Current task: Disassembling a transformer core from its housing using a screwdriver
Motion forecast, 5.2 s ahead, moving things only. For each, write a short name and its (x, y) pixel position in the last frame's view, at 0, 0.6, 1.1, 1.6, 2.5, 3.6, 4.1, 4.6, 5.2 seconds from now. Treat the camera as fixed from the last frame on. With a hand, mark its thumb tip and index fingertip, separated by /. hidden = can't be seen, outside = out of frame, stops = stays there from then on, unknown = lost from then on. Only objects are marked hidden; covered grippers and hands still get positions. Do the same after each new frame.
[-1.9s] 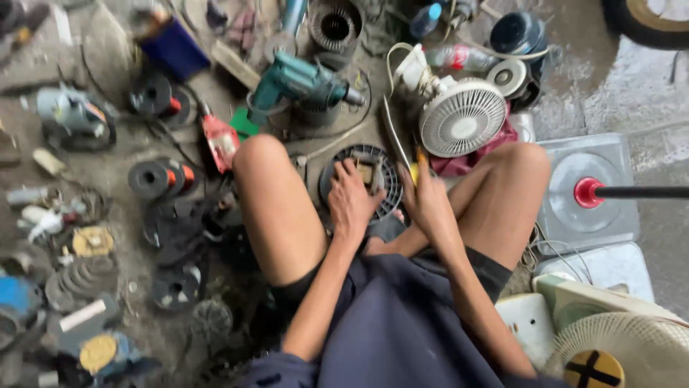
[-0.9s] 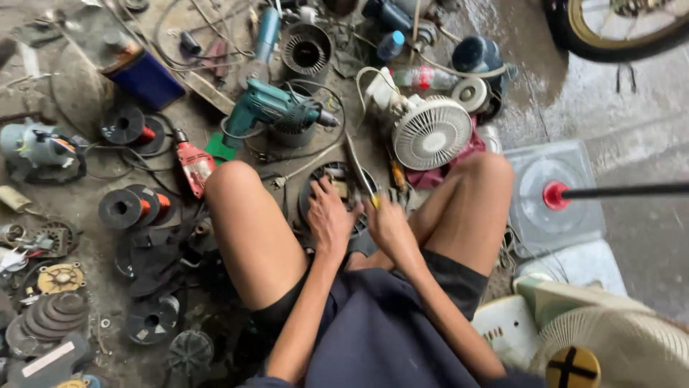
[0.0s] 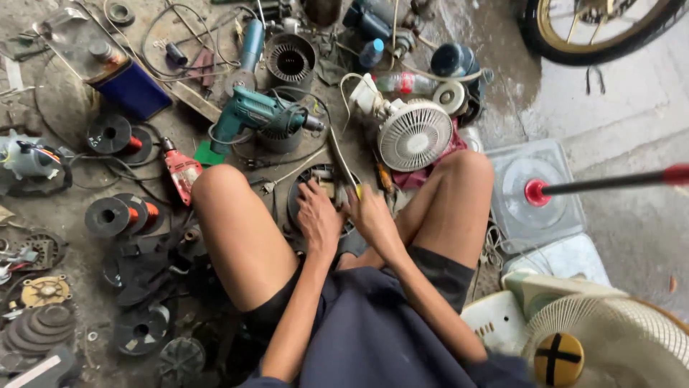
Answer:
wire brush with yellow handle: (348, 174) (355, 157) (354, 169) (374, 195) (336, 168) (334, 170) (347, 197) (327, 159) (336, 195)
left hand: (333, 200)/(312, 187) (346, 208)/(316, 188) (348, 211)/(318, 192) (355, 209)/(316, 184) (350, 212)/(314, 197) (338, 203)/(315, 200) (348, 211)/(313, 197) stops
right hand: (351, 195)/(361, 199) (360, 182)/(371, 187) (356, 187)/(367, 198) (378, 214)/(383, 232) (346, 197)/(360, 193) (341, 205)/(343, 198) (345, 216)/(361, 221) (334, 184)/(347, 191) (343, 213)/(354, 218)

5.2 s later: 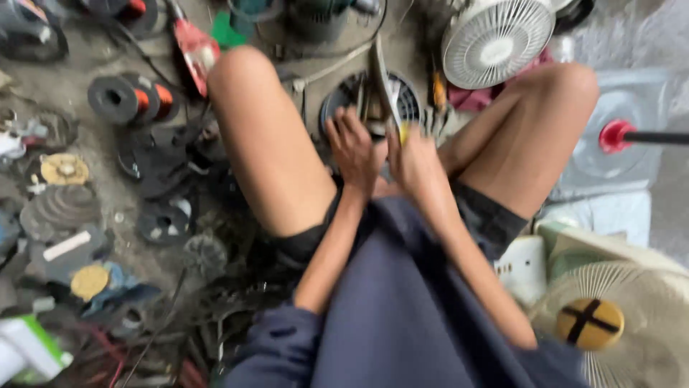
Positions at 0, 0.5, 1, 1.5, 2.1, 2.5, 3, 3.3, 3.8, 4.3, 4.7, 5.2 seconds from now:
wire brush with yellow handle: (390, 106) (392, 60) (399, 108) (386, 61) (395, 100) (397, 69) (399, 81) (399, 64) (431, 62) (419, 115) (388, 78) (386, 54)
left hand: (390, 127)/(357, 107) (394, 116)/(354, 100) (395, 117)/(355, 99) (387, 115)/(354, 103) (387, 111)/(359, 102) (394, 121)/(358, 102) (392, 122)/(358, 103) (394, 128)/(357, 109) (387, 126)/(353, 110) (393, 122)/(353, 108) (389, 122)/(354, 106) (384, 121)/(349, 105)
right hand: (394, 131)/(405, 139) (393, 93)/(407, 100) (399, 127)/(411, 133) (389, 83)/(400, 93) (394, 134)/(405, 127) (390, 100)/(406, 111) (400, 119)/(420, 131) (397, 99)/(414, 105) (423, 81)/(430, 109) (424, 138)/(434, 155) (396, 101)/(412, 116) (393, 80)/(417, 101)

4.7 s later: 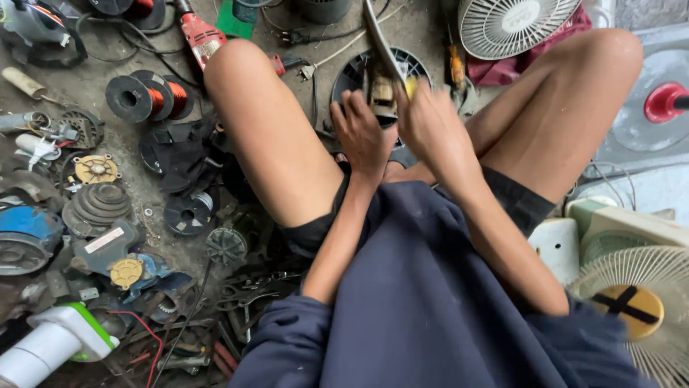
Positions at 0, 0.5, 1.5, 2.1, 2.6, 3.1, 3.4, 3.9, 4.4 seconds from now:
small metal transformer core: (382, 92) (382, 86) (377, 74) (388, 71) (398, 76) (396, 94) (400, 97) (389, 103) (390, 104)
wire brush with yellow handle: (394, 65) (392, 38) (413, 63) (473, 72) (483, 78) (479, 74) (480, 77) (467, 82) (429, 104)
left hand: (400, 109)/(362, 95) (395, 108)/(357, 95) (399, 109)/(354, 92) (403, 123)/(358, 73) (383, 103)/(399, 45) (415, 107)/(370, 81) (423, 133)/(371, 79) (394, 125)/(388, 77) (402, 130)/(385, 82)
right hand: (403, 89)/(422, 104) (401, 66)/(427, 86) (406, 105)/(424, 110) (471, 102)/(464, 127) (480, 107)/(476, 128) (476, 102)/(468, 126) (477, 103)/(469, 125) (465, 111)/(460, 131) (434, 130)/(445, 145)

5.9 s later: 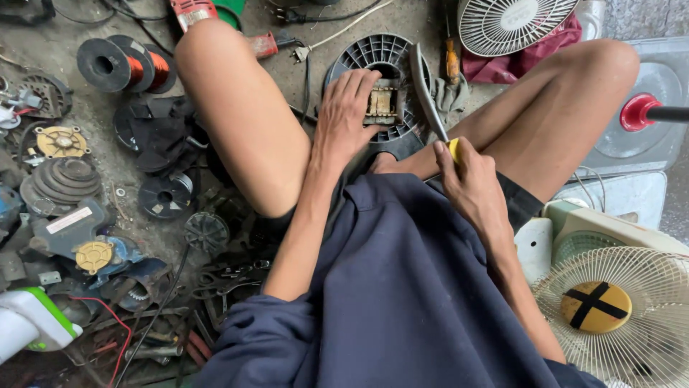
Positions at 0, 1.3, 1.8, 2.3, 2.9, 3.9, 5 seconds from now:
small metal transformer core: (380, 102) (375, 90) (379, 95) (366, 79) (369, 72) (371, 72) (381, 91)
wire brush with yellow handle: (434, 116) (457, 97) (455, 90) (480, 94) (467, 92) (413, 59) (467, 57)
left hand: (383, 129)/(376, 73) (375, 109)/(364, 66) (385, 114)/(370, 72) (384, 99)/(349, 61) (388, 85)/(349, 58) (394, 83)/(352, 64) (378, 115)/(371, 66)
right hand: (437, 149)/(450, 169) (454, 128)/(455, 148) (455, 122)/(450, 147) (478, 122)/(467, 147) (466, 121)/(459, 146) (414, 87)/(432, 115) (477, 87)/(473, 120)

